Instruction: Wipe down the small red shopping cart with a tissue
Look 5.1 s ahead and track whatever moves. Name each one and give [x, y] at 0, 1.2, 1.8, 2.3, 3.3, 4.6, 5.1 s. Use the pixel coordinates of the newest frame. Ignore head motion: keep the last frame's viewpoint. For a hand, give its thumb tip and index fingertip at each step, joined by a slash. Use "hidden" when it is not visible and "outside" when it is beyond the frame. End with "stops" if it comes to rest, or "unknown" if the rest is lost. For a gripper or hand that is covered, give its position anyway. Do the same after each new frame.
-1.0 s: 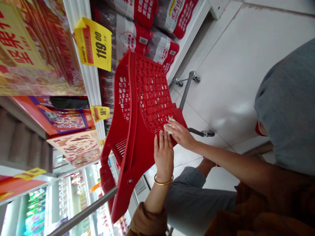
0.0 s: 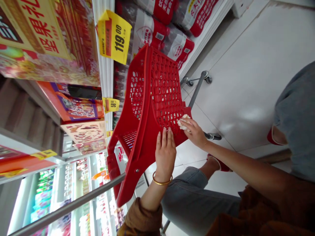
small red shopping cart: [149, 118] [150, 119] [151, 118] [150, 119] [148, 118] [145, 126] [147, 123]
crumpled white tissue: [184, 122] [181, 124] [173, 126] [172, 126] [171, 126] [160, 126] [161, 124]
left hand: [172, 144]/[174, 132] [168, 145]/[169, 133] [164, 148]/[164, 137] [172, 149]/[166, 136] [150, 141]/[146, 128] [147, 137]/[140, 130] [150, 132]/[142, 125]
right hand: [186, 128]/[180, 120] [183, 131]/[177, 122] [175, 134]/[168, 128] [176, 133]/[168, 125] [174, 134]/[166, 130] [164, 135]/[154, 131] [161, 135]/[152, 130]

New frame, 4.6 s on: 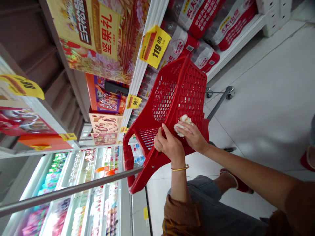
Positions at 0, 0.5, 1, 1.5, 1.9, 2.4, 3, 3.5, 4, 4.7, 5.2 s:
crumpled white tissue: [183, 125] [183, 123] [190, 120] [186, 120] [187, 125] [192, 115] [191, 121] [194, 130] [199, 117] [196, 126] [196, 112]
left hand: [169, 132]/[163, 125] [172, 128]/[165, 121] [176, 123]/[165, 114] [177, 122]/[169, 113] [177, 123]/[169, 113] [177, 122]/[170, 113] [178, 122]/[170, 114] [178, 123]/[170, 113] [177, 122]/[170, 114] [176, 125]/[169, 115] [176, 125]/[169, 117]
right hand: [185, 133]/[177, 127] [181, 134]/[174, 127] [191, 128]/[186, 119] [185, 128]/[182, 120] [187, 135]/[183, 126] [186, 126]/[186, 122] [192, 128]/[190, 118] [186, 140]/[189, 125] [197, 120]/[198, 110] [197, 131]/[195, 121] [192, 117]/[193, 111]

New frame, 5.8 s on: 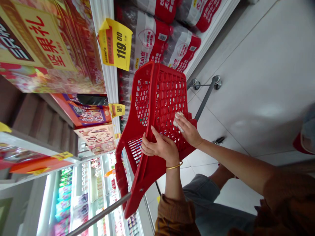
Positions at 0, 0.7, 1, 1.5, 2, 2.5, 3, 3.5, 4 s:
small red shopping cart: [153, 129] [152, 130] [152, 128] [153, 130] [153, 131] [153, 135] [152, 138] [151, 136] [151, 136]
crumpled white tissue: [178, 121] [169, 119] [169, 122] [173, 132] [157, 117] [163, 135] [164, 140] [163, 128] [160, 130]
left hand: [160, 136]/[151, 128] [159, 137]/[152, 128] [160, 136]/[153, 127] [160, 136]/[153, 127] [159, 137]/[154, 128] [160, 143]/[155, 135] [159, 151]/[147, 145] [158, 146]/[147, 131] [159, 140]/[148, 129]
right hand: [180, 127]/[176, 120] [170, 128]/[165, 118] [171, 130]/[166, 122] [176, 141]/[169, 134] [159, 124]/[148, 116] [165, 143]/[156, 137] [170, 148]/[159, 146] [166, 135]/[156, 127] [164, 139]/[155, 132]

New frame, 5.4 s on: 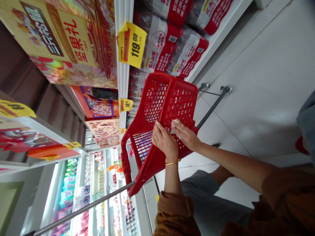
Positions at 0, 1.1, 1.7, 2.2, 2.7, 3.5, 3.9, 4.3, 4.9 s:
small red shopping cart: [158, 130] [158, 128] [158, 129] [158, 129] [158, 130] [156, 127] [154, 125] [154, 124] [154, 128]
crumpled white tissue: [175, 125] [180, 127] [187, 113] [184, 118] [190, 120] [184, 124] [180, 100] [180, 102] [181, 114]
left hand: [167, 129]/[157, 121] [172, 124]/[157, 119] [173, 124]/[158, 119] [176, 122]/[161, 118] [176, 123]/[164, 117] [172, 121]/[166, 113] [167, 115]/[157, 107] [166, 115]/[157, 108] [166, 117]/[154, 113]
right hand: [178, 134]/[172, 127] [181, 137]/[177, 129] [187, 120]/[184, 109] [185, 126]/[182, 116] [190, 126]/[187, 117] [186, 128]/[182, 120] [179, 105]/[178, 94] [180, 108]/[178, 97] [183, 123]/[180, 115]

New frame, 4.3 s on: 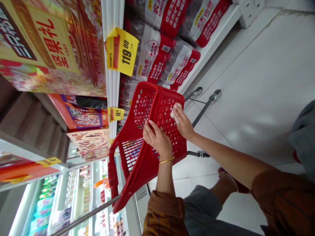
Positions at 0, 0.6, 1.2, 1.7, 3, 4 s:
small red shopping cart: [147, 138] [147, 143] [147, 146] [147, 149] [146, 156] [142, 169]
crumpled white tissue: [175, 112] [178, 126] [171, 118] [173, 128] [169, 134] [166, 140]
left hand: [160, 127]/[150, 119] [161, 130]/[147, 125] [162, 133]/[147, 129] [160, 137]/[148, 131] [160, 144]/[151, 135] [160, 148]/[154, 139]
right hand: [176, 119]/[174, 108] [180, 134]/[176, 126] [170, 127]/[167, 116] [174, 137]/[169, 130] [173, 144]/[166, 139] [172, 149]/[163, 144]

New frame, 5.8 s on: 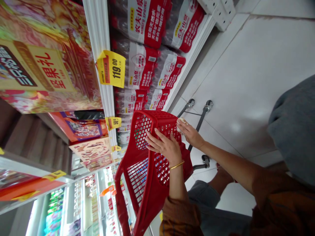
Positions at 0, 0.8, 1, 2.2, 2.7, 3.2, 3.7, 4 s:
small red shopping cart: [153, 164] [154, 165] [154, 165] [147, 173] [141, 181] [141, 185] [142, 189] [144, 188]
crumpled white tissue: [181, 124] [171, 120] [174, 120] [151, 123] [148, 129] hidden hidden hidden
left hand: [171, 132]/[155, 129] [167, 131]/[155, 128] [167, 132]/[155, 129] [157, 142]/[148, 136] [156, 150]/[151, 141] [159, 153]/[155, 144] [154, 172]/[158, 168] [155, 171]/[159, 168]
right hand: [183, 131]/[176, 124] [171, 129]/[164, 120] [177, 127]/[170, 120] [156, 131]/[145, 126] [150, 139]/[146, 138] [158, 147]/[151, 146] [156, 150]/[151, 146] [156, 157]/[151, 152]

